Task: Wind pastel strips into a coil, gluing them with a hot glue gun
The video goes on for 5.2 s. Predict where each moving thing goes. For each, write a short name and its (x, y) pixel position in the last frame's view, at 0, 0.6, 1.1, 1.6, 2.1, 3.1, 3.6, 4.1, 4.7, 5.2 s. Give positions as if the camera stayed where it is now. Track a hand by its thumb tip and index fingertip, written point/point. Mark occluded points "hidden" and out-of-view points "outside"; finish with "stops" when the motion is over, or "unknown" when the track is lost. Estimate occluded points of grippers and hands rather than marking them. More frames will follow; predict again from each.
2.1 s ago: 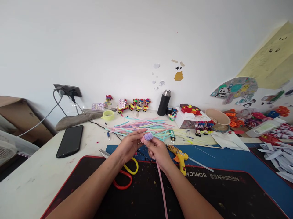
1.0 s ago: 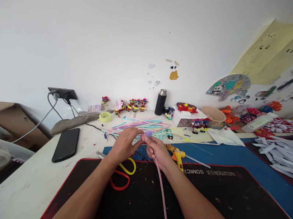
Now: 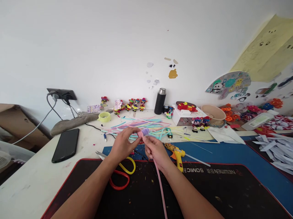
left hand: (140, 136)/(140, 132) (141, 135)/(140, 132) (143, 136)/(140, 133) (144, 137)/(141, 133) (144, 137)/(141, 133) (145, 133)/(146, 137) (144, 133)/(147, 133) (146, 140)/(146, 131) (144, 139)/(142, 135) (145, 139)/(142, 135)

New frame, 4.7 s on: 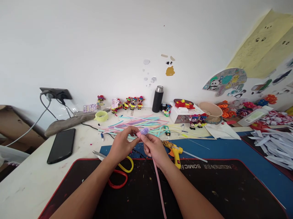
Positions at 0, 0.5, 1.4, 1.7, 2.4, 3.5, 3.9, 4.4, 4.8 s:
right hand: (141, 135)/(139, 140) (141, 134)/(140, 141) (141, 135)/(141, 143) (142, 135)/(140, 143) (141, 135)/(141, 144) (143, 133)/(145, 142) (142, 134)/(145, 143) (143, 134)/(141, 141) (142, 134)/(141, 142)

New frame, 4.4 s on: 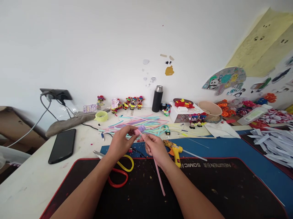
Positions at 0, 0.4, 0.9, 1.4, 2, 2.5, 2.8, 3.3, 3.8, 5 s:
left hand: (138, 134)/(138, 129) (139, 133)/(138, 131) (142, 133)/(137, 130) (144, 135)/(141, 132) (143, 131)/(142, 136) (143, 132)/(142, 127) (143, 135)/(141, 132) (142, 137)/(138, 134) stops

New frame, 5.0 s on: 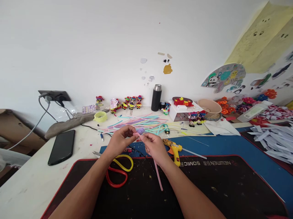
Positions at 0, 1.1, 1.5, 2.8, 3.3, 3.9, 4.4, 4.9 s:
left hand: (141, 136)/(136, 134) (138, 133)/(135, 132) (139, 134)/(137, 133) (139, 134)/(139, 134) (141, 132)/(141, 134) (143, 137)/(142, 134) (141, 137)/(143, 132) (139, 136)/(140, 131)

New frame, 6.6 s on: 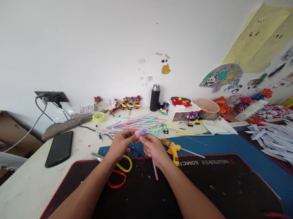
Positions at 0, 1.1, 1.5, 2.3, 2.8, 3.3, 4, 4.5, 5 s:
pink and purple coil with pink strip tail: (141, 132) (139, 131) (133, 127) (139, 135) (139, 134) (138, 133) (137, 137) stops
left hand: (141, 134)/(140, 133) (138, 130)/(137, 137) (132, 127)/(132, 132) (138, 133)/(136, 137) (139, 135)/(139, 134) (135, 133)/(139, 130) (136, 135)/(138, 134) stops
right hand: (139, 135)/(142, 141) (137, 137)/(140, 142) (138, 137)/(139, 143) (142, 133)/(142, 135) (143, 132)/(142, 133) (142, 127)/(144, 137) (140, 132)/(140, 139) (136, 141)/(138, 141) (135, 139)/(135, 144)

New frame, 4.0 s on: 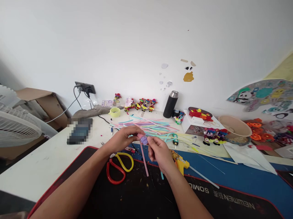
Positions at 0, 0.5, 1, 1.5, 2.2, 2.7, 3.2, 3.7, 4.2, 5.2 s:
left hand: (143, 137)/(145, 137) (142, 139)/(145, 138) (142, 140)/(146, 138) (142, 141)/(145, 140) (141, 140)/(145, 139) (142, 141)/(145, 141) (142, 139)/(144, 136) (141, 132)/(138, 136) (142, 134)/(136, 139) (146, 137)/(141, 139)
right hand: (147, 135)/(146, 142) (142, 143)/(144, 144) (141, 141)/(140, 146) stops

